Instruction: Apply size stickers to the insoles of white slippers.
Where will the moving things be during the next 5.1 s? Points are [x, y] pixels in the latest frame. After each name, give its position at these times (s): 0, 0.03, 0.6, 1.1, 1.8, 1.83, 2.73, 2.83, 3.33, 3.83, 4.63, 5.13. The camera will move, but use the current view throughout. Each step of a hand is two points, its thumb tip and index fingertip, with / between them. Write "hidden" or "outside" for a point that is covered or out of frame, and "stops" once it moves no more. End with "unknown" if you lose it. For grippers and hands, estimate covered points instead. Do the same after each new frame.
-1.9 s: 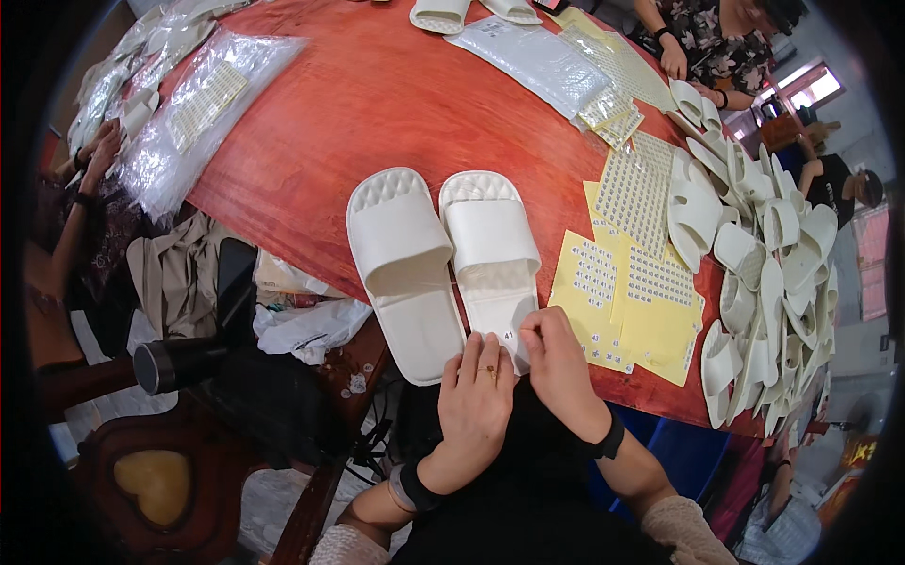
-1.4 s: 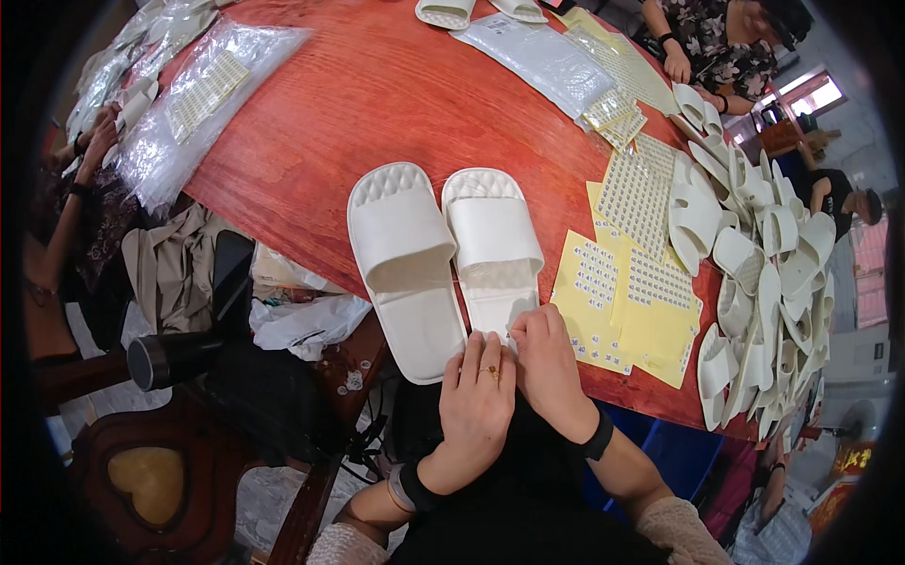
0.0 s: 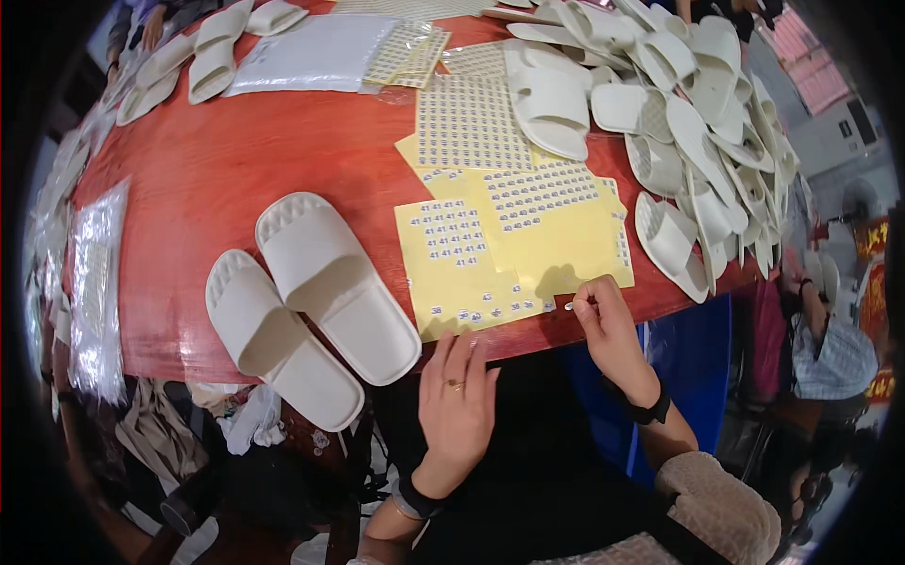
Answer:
small size 41 sticker: [570, 307] [571, 307] [541, 298] hidden hidden hidden hidden hidden hidden hidden hidden hidden
left hand: [485, 373]/[473, 340] [498, 372]/[487, 336] [493, 374]/[473, 333] [507, 362]/[476, 317] [510, 364]/[472, 316] [509, 364]/[472, 316] [523, 313]/[514, 274] [527, 310]/[514, 273] [534, 302]/[512, 261] [540, 296]/[518, 259] [549, 301]/[536, 269] [551, 302]/[536, 268]
right hand: [577, 301]/[581, 300] [580, 302]/[584, 302] [545, 294]/[549, 288] [486, 304]/[488, 293] [536, 296]/[542, 290] [547, 297]/[554, 290] [589, 301]/[597, 297] [590, 301]/[596, 298] [605, 288]/[611, 281] [613, 278]/[612, 272] stops

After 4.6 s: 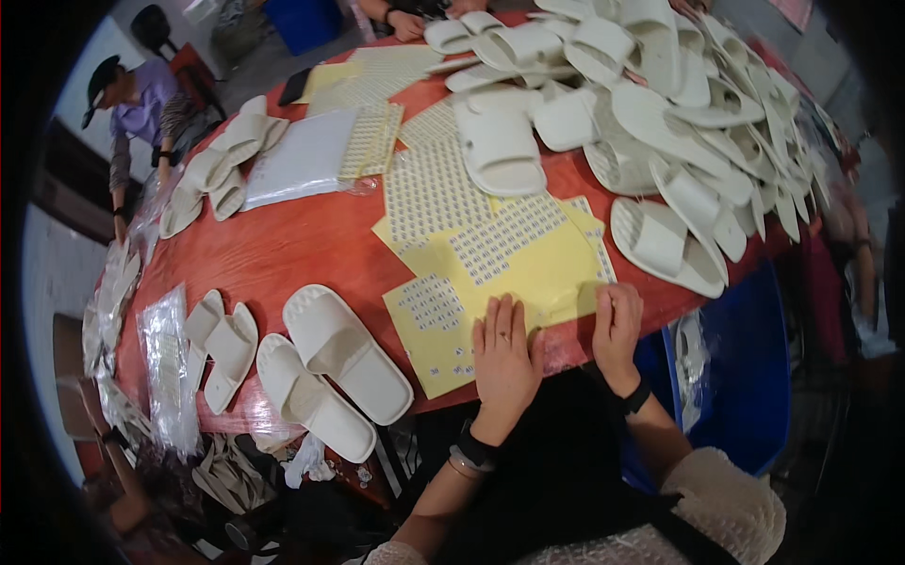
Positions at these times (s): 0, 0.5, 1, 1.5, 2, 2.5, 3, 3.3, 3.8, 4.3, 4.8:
left hand: [537, 334]/[518, 307] [540, 334]/[518, 306] [543, 356]/[535, 330] [460, 380]/[441, 352] [383, 431]/[372, 424] [546, 344]/[516, 303] [524, 353]/[501, 313] [519, 342]/[496, 308] [518, 343]/[494, 306] [534, 346]/[509, 307] [543, 331]/[517, 294]
right hand: [602, 298]/[600, 293] [599, 298]/[598, 298] [594, 298]/[595, 296] [608, 300]/[607, 298] [578, 287]/[573, 284] [533, 275]/[528, 268] [481, 294]/[481, 287] [474, 293]/[477, 285] [476, 291]/[480, 286] [498, 292]/[485, 282] [498, 271]/[496, 265]

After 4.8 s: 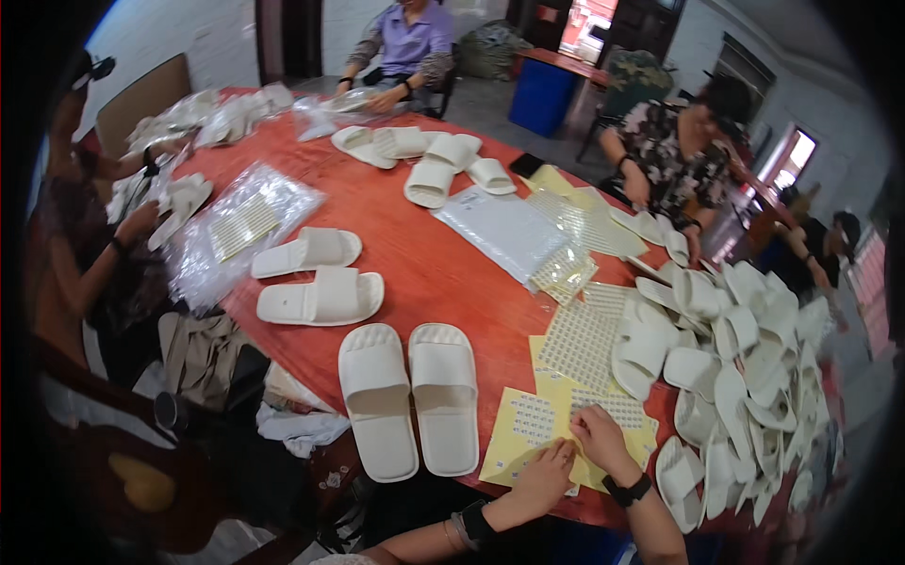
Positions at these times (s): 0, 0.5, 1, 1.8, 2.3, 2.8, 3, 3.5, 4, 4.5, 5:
pair of white slippers: [410, 400] [410, 400] [410, 400] [410, 400] [442, 387] [770, 480] [836, 420] [806, 379] stops
pair of white slippers: [318, 278] [318, 278] [318, 278] [318, 278] [318, 278] [318, 278] [318, 278] [318, 278] [318, 278] [324, 274] [350, 289]
small size 40 sticker: [571, 427] [569, 443] [467, 441] [443, 431] [484, 441] hidden hidden hidden hidden hidden hidden
left hand: [568, 486]/[573, 451] [551, 487]/[554, 458] [453, 478]/[454, 463] [384, 475]/[352, 451] [356, 451]/[349, 436] [449, 428]/[444, 419] [458, 422]/[453, 416] [439, 416]/[434, 407] [399, 378]/[389, 368] [307, 287]/[314, 273] [353, 276]/[356, 272]
right hand: [576, 428]/[579, 423] [567, 441]/[572, 438] [471, 441]/[478, 439] [443, 434]/[446, 416] [409, 426]/[431, 403] [759, 501]/[781, 479] [839, 418]/[846, 410] [746, 422]/[743, 410] [525, 563]/[509, 545] outside/[467, 560] [485, 500]/[462, 501]

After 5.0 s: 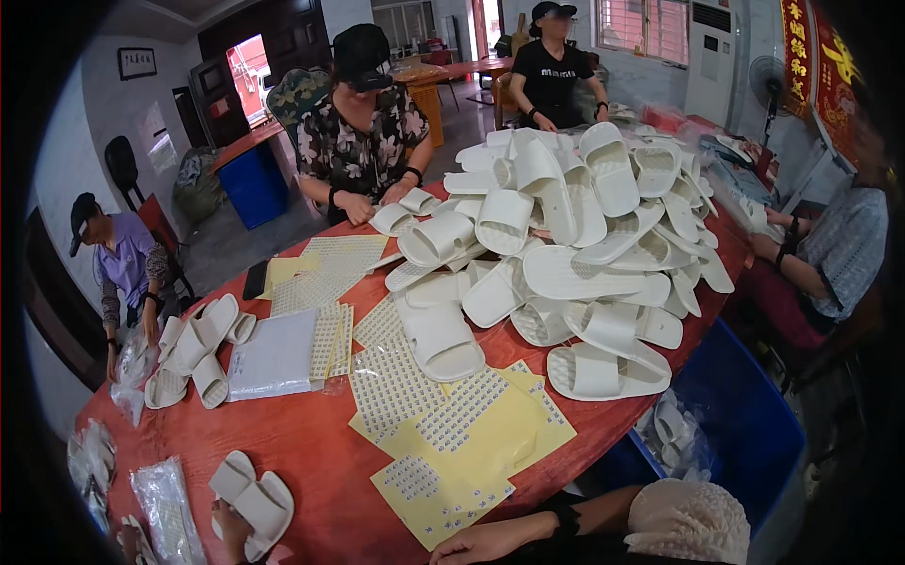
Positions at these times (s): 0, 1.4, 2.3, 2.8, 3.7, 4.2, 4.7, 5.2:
pair of white slippers: [252, 501] [348, 549] [347, 538] stops
small size 40 sticker: hidden [388, 548] [394, 547] hidden hidden hidden [493, 492] hidden
left hand: [243, 492]/[242, 487] outside outside/[410, 560] outside [412, 562]/[396, 555] outside/[401, 557] [482, 550]/[461, 538] [479, 533]/[439, 518]
right hand: outside [409, 534]/[403, 529] [405, 544]/[398, 539] [403, 552]/[403, 544] [379, 537]/[378, 530] [420, 540]/[417, 536] [495, 486]/[500, 479] [443, 506]/[440, 500]

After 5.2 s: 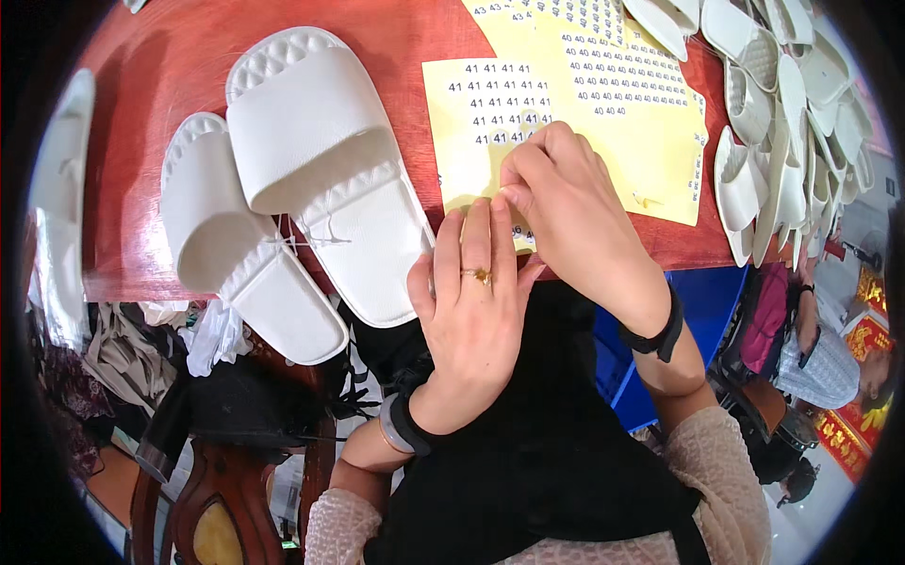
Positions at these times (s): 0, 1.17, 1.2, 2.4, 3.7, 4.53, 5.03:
pair of white slippers: [290, 198] [290, 198] [290, 198] [290, 198] [290, 198] [290, 198] [285, 216]
small size 38 sticker: hidden [585, 223] [583, 223] hidden hidden hidden [389, 232]
left hand: [527, 268]/[493, 209] [554, 297]/[567, 245] [551, 296]/[562, 244] [544, 266]/[552, 231] [383, 285]/[368, 256] [395, 287]/[374, 256] [354, 332]/[328, 323]
right hand: [514, 194]/[519, 181] [590, 236]/[594, 223] [588, 237]/[591, 224] [570, 226]/[582, 217] [377, 225]/[386, 210] [393, 217]/[393, 207] [452, 180]/[452, 171]

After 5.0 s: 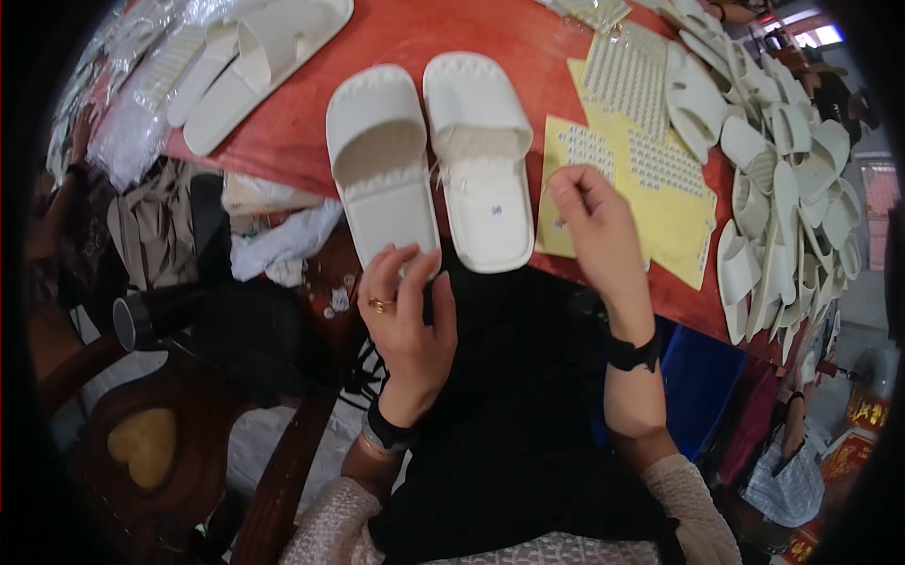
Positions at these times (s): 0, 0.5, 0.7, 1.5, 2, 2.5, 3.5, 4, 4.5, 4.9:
pair of white slippers: [431, 167] [437, 164] [435, 169] [574, 161] [772, 386] [886, 354] hidden hidden hidden hidden
pair of white slippers: [254, 59] [254, 59] [254, 59] [254, 59] [254, 59] [254, 59] [269, 60] [405, 127] [427, 142] [450, 148]
small size 38 sticker: [496, 210] [527, 240] [540, 252] [613, 327] hidden hidden hidden hidden hidden hidden
left hand: [432, 281]/[425, 255] [389, 254]/[387, 242] [402, 261]/[407, 255] [571, 292]/[577, 251] [647, 372]/[657, 358] [613, 234]/[606, 217] [255, 44]/[251, 37] [364, 98]/[358, 95] [399, 214]/[349, 172] [438, 228]/[395, 184]
right hand: [555, 184]/[550, 186] [463, 278]/[473, 201] [485, 277]/[467, 208] [562, 393]/[568, 339] [709, 446]/[742, 414] [871, 352]/[885, 353] [583, 399]/[518, 395] [554, 386]/[521, 365] [489, 395]/[477, 372] [508, 406]/[491, 378]

